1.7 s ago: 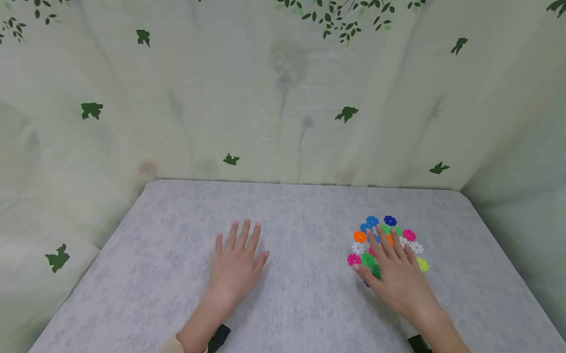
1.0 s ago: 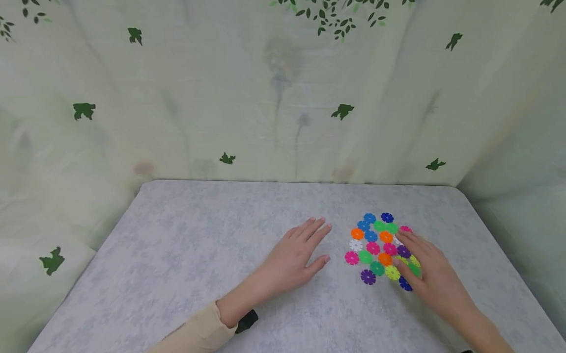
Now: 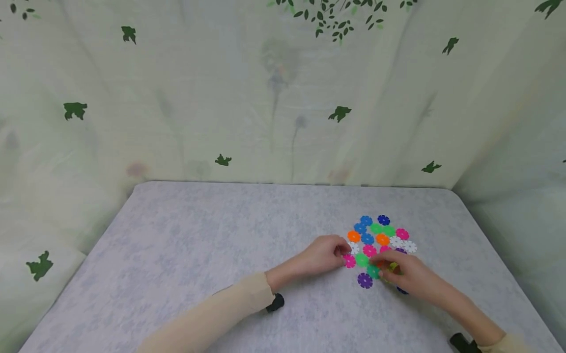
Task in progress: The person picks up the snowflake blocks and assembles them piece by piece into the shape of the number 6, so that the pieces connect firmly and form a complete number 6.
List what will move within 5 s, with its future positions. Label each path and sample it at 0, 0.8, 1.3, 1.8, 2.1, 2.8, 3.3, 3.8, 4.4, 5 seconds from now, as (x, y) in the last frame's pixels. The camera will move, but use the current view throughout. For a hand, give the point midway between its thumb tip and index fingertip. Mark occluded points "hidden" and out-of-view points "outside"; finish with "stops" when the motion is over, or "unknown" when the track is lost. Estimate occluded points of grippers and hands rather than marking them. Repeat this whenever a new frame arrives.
pink snowflake block: (349, 261) (350, 261) (349, 261) (351, 264) (351, 263) (341, 262) (329, 255) (314, 246) (299, 251) (303, 259)
dark green snowflake block: (373, 271) (373, 271) (374, 271) (374, 272) (374, 272) (377, 272) (367, 259) (348, 247) (332, 249) (319, 255)
left hand: (338, 256) (342, 261) (340, 261) (342, 265) (341, 263) (336, 262) (323, 254) (306, 243) (290, 245) (293, 252)
right hand: (365, 269) (364, 272) (364, 271) (364, 271) (364, 271) (367, 272) (356, 256) (339, 244) (324, 247) (313, 254)

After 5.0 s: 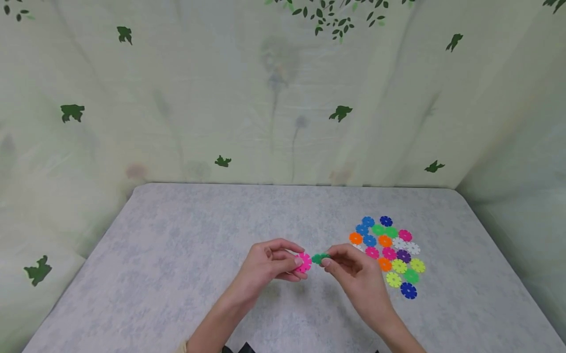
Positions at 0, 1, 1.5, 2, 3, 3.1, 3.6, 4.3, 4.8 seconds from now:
pink snowflake block: (303, 263) (302, 267) (301, 270) (296, 267) (294, 266) (295, 266) (293, 264) stops
dark green snowflake block: (320, 259) (313, 263) (313, 262) (307, 259) (306, 259) (306, 259) (304, 257) stops
right hand: (314, 258) (308, 262) (315, 258) (343, 252) (355, 284) (355, 284) (354, 286) stops

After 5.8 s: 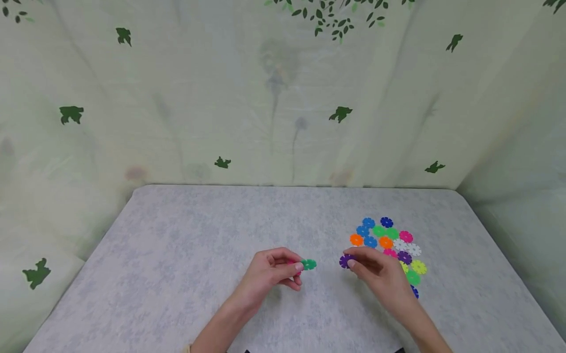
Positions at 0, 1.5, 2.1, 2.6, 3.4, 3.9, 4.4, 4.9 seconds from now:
pink snowflake block: hidden hidden (301, 274) (302, 292) (292, 283) stops
dark green snowflake block: (309, 265) (317, 279) (317, 275) (314, 283) (298, 270) (294, 268) stops
purple snowflake block: (347, 261) (329, 277) (329, 272) (322, 277) (304, 258) (299, 255) stops
left hand: (296, 266) (304, 281) (306, 277) (310, 275) (296, 260) (292, 256) stops
right hand: (337, 258) (322, 271) (321, 266) (316, 269) (336, 257) (361, 253) (384, 269) (406, 288)

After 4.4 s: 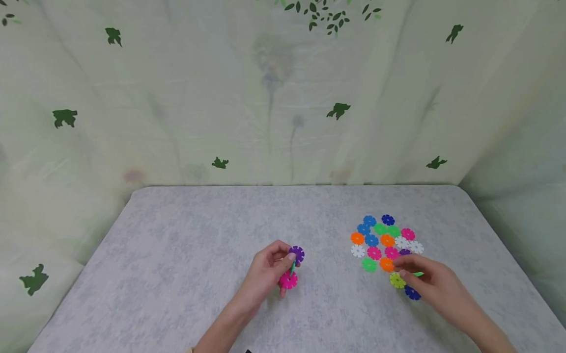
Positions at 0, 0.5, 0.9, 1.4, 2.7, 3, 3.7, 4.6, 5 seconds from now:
pink snowflake block: (288, 280) (289, 281) (290, 282) (289, 282) (294, 285) (297, 288) (295, 292) (295, 295) (297, 299)
dark green snowflake block: (293, 268) (292, 268) (294, 269) (294, 269) (298, 271) (301, 274) (301, 278) (301, 281) (302, 283)
purple snowflake block: (296, 254) (296, 254) (297, 256) (297, 256) (301, 259) (305, 262) (308, 267) (309, 271) (308, 272)
dark blue snowflake block: (413, 291) (413, 291) (413, 294) (412, 294) (351, 259) (340, 256) (322, 262) (316, 266) (315, 264)
left hand: (288, 256) (287, 256) (289, 258) (290, 258) (292, 260) (296, 262) (298, 266) stops
right hand: (385, 269) (408, 288) (404, 293) (404, 297) (344, 257) (332, 254) (318, 261) (312, 266) (311, 261)

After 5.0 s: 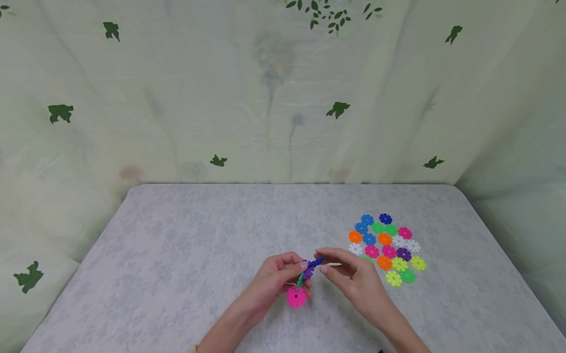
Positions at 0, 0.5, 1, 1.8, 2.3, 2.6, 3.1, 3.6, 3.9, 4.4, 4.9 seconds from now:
pink snowflake block: (296, 297) (290, 289) (287, 286) (287, 285) (287, 285) (287, 285) (289, 287) (291, 289) (292, 291) (294, 296) (292, 296)
dark green snowflake block: (301, 281) (293, 274) (291, 271) (291, 271) (291, 271) (291, 271) (293, 273) (294, 274) (296, 276) (300, 282) (298, 282)
purple snowflake block: (307, 271) (299, 262) (296, 260) (296, 260) (296, 260) (296, 260) (298, 261) (300, 263) (301, 264) (306, 271) (306, 272)
dark blue snowflake block: (315, 263) (307, 254) (304, 251) (304, 252) (304, 252) (304, 252) (307, 254) (310, 256) (311, 258) (317, 265) (318, 269)
light green snowflake block: (367, 263) (367, 263) (367, 263) (365, 266) (366, 271) (367, 271) (365, 266) (354, 255) (346, 257) (335, 260) (332, 265)
left hand: (300, 267) (293, 260) (289, 257) (290, 257) (290, 257) (289, 256) (292, 259) (293, 260) (295, 262) (299, 268) (299, 269)
right hand: (310, 259) (337, 249) (357, 253) (355, 265) (356, 272) (357, 275) (356, 265) (345, 253) (335, 254) (325, 253) (323, 259)

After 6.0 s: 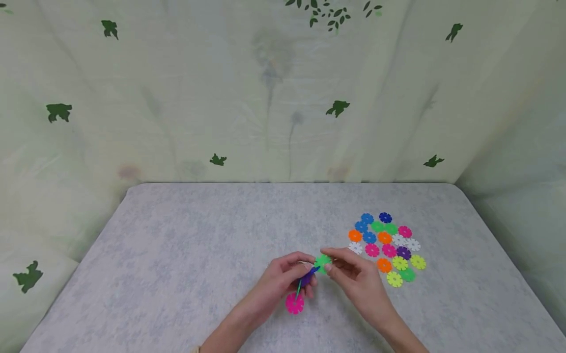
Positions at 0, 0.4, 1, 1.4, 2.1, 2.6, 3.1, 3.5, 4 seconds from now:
pink snowflake block: (295, 303) (303, 321) (301, 303) (300, 303) (302, 301) (301, 301) (302, 300) (300, 305) (302, 316)
dark green snowflake block: (299, 288) (302, 306) (295, 291) (293, 290) (295, 289) (293, 289) (293, 287) (293, 293) (296, 302)
purple snowflake block: (304, 278) (300, 291) (289, 278) (289, 278) (288, 277) (288, 277) (287, 275) (288, 279) (291, 287)
dark blue snowflake block: (311, 273) (307, 281) (294, 266) (292, 264) (292, 263) (291, 263) (291, 261) (291, 265) (297, 273)
light green snowflake block: (323, 264) (315, 269) (299, 254) (297, 252) (297, 252) (296, 251) (295, 251) (296, 253) (304, 261)
orange snowflake block: (385, 265) (385, 265) (385, 265) (385, 265) (384, 265) (381, 262) (349, 255) (330, 253) (317, 258)
left hand: (307, 264) (307, 270) (291, 255) (288, 255) (288, 253) (288, 253) (286, 252) (288, 255) (295, 265)
right hand: (315, 259) (312, 263) (342, 252) (366, 257) (373, 267) (370, 265) (339, 250) (322, 251) (312, 257)

